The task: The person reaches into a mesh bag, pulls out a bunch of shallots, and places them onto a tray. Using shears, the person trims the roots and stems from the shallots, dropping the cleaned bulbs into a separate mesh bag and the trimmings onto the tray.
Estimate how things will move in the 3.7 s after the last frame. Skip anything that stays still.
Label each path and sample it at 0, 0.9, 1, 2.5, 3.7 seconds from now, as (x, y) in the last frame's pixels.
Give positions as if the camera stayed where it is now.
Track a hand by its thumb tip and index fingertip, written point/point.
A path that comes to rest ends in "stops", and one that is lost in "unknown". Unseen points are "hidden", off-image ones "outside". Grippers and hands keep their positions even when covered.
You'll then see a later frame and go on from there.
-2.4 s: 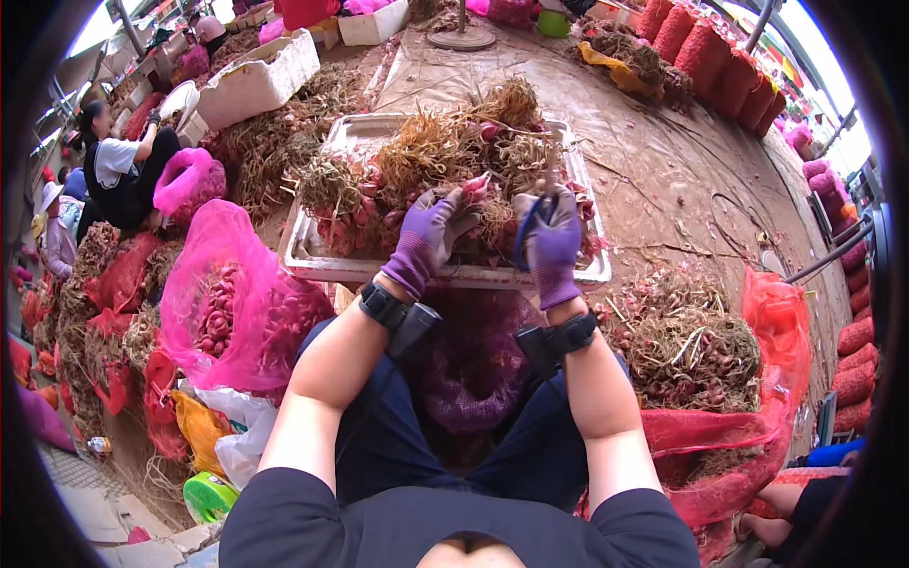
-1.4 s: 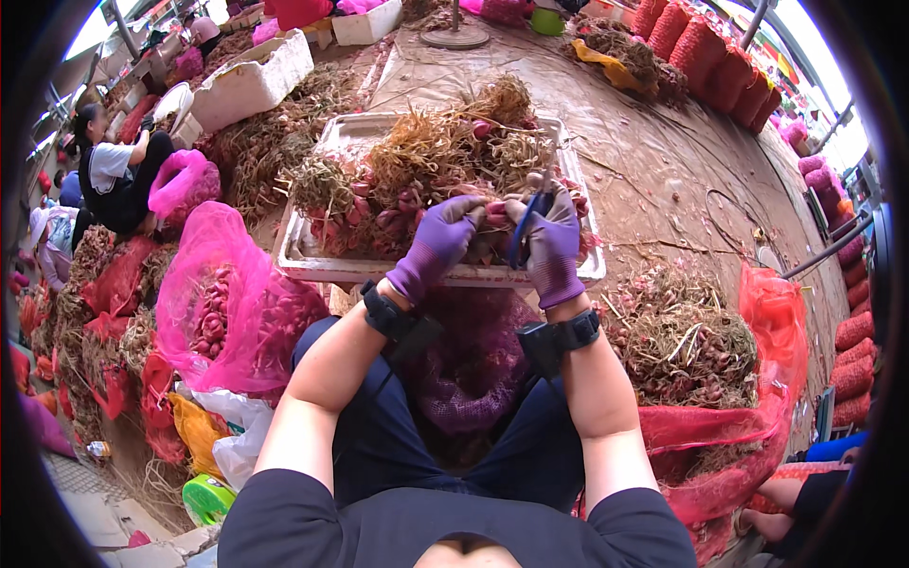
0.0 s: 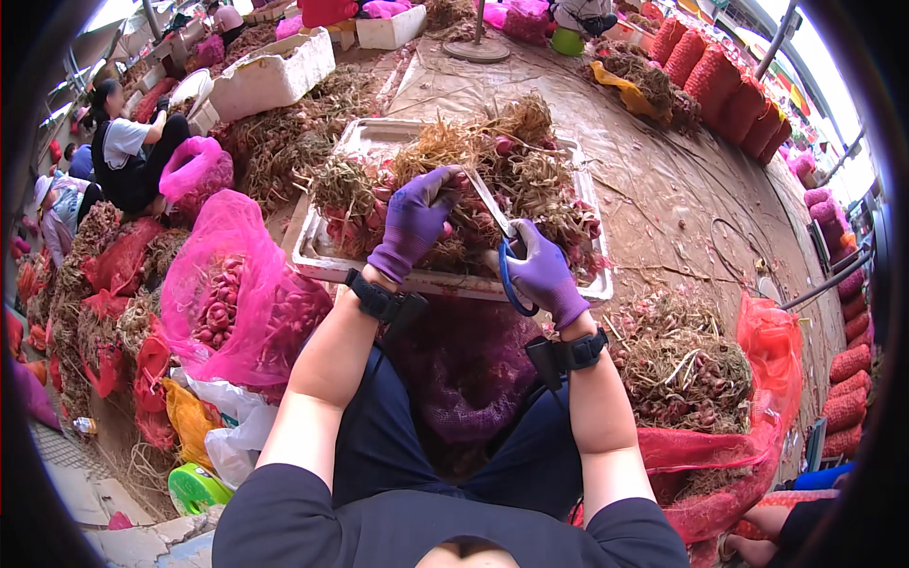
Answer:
blue-handled shears: (507, 236) (527, 233) (526, 233) (496, 239) (578, 209)
small bunch of shallots: (454, 185) (497, 227) (498, 229) (455, 182) (492, 219)
left hand: (459, 192)/(460, 171) (493, 233)/(507, 228) (493, 234)/(506, 232) (456, 180)/(463, 172) (489, 215)/(494, 211)
right hand: (486, 256)/(509, 237) (502, 243)/(512, 207) (502, 244)/(513, 206) (467, 259)/(496, 247) (556, 218)/(568, 206)

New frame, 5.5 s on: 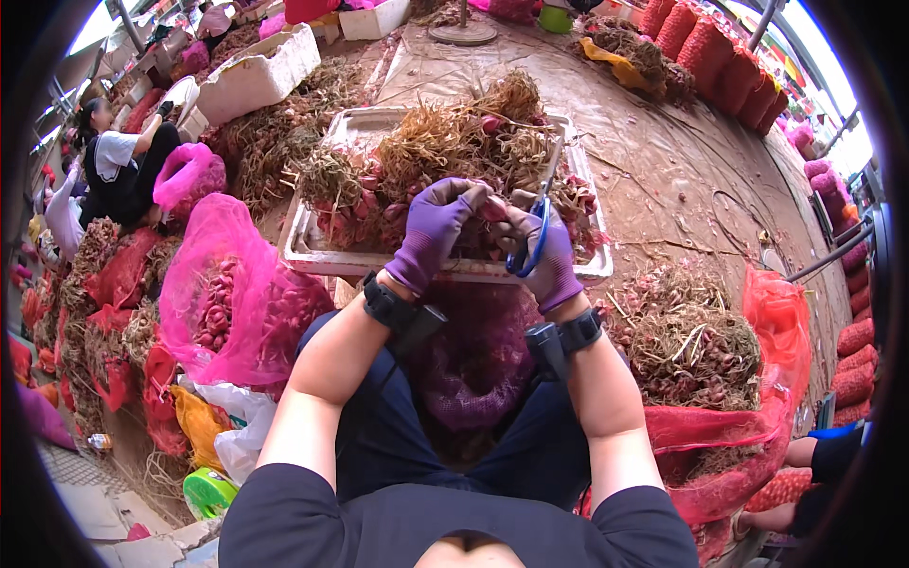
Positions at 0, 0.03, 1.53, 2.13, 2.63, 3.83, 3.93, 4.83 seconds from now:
blue-handled shears: (541, 203) (545, 203) (528, 205) (486, 211) (488, 219) (484, 231) (483, 232) (537, 190)
small bunch of shallots: (489, 206) (487, 204) (496, 205) (438, 168) (433, 166) (430, 166) (428, 166) hidden
left hand: (479, 191)/(491, 192) (474, 187)/(486, 190) (496, 202)/(513, 196) (447, 173)/(449, 167) (440, 168)/(444, 166) (437, 173)/(439, 168) (435, 172)/(438, 169) (208, 270)/(205, 271)
right hand: (508, 211)/(507, 191) (510, 208)/(511, 190) (505, 210)/(523, 185) (464, 238)/(494, 210) (463, 237)/(492, 225) (454, 249)/(487, 234) (451, 252)/(488, 232) (510, 184)/(521, 183)

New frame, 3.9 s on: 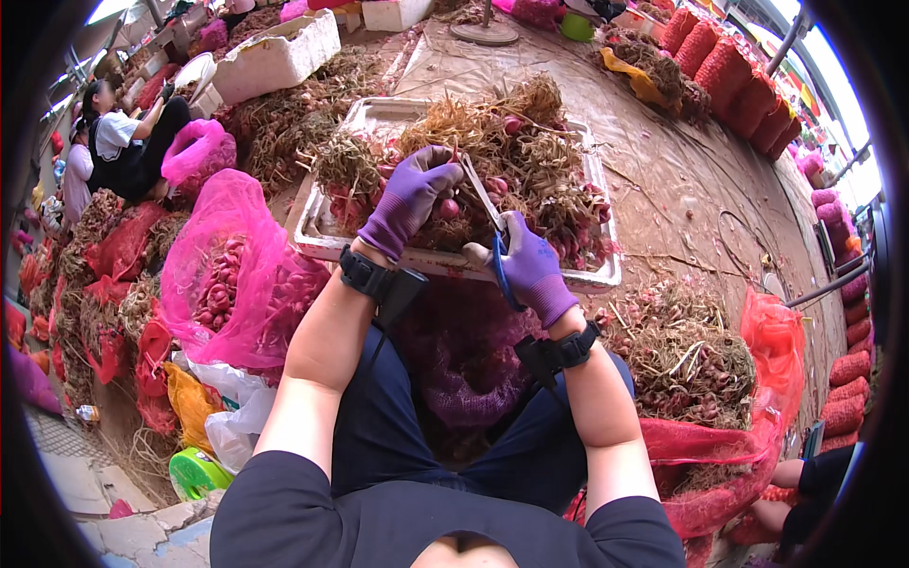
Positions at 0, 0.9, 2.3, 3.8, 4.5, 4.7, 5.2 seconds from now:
blue-handled shears: (500, 231) (557, 195) (446, 218) (546, 196) (556, 194) (560, 197) (536, 193)
bunch of shallots with dry stems: hidden hidden (432, 154) (509, 197) (513, 213) (518, 213) (508, 195)
left hand: (457, 168)/(460, 165) (215, 247)/(211, 248) (445, 131)/(445, 113) (503, 213)/(513, 191) (508, 208)/(527, 195) (512, 208)/(525, 194) (503, 195)/(508, 182)
right hand: (467, 249)/(504, 232) (531, 186)/(541, 186) (466, 193)/(408, 223) (522, 211)/(532, 194) (527, 199)/(541, 184) (528, 202)/(548, 193) (511, 207)/(534, 188)

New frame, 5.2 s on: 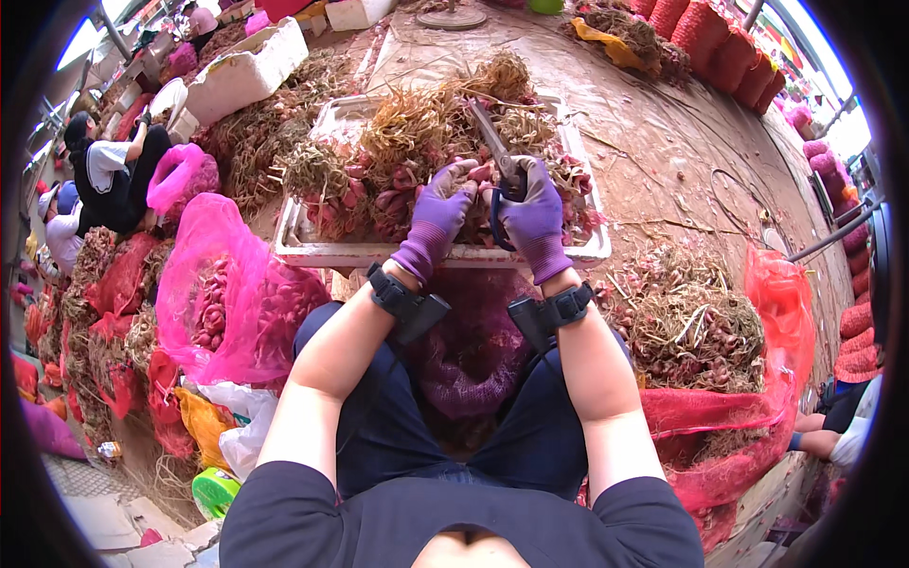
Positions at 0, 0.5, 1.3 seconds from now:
blue-handled shears: (507, 172) (542, 177) (514, 174)
right hand: (483, 189)/(504, 167) (514, 183)/(511, 171) (484, 189)/(505, 171)

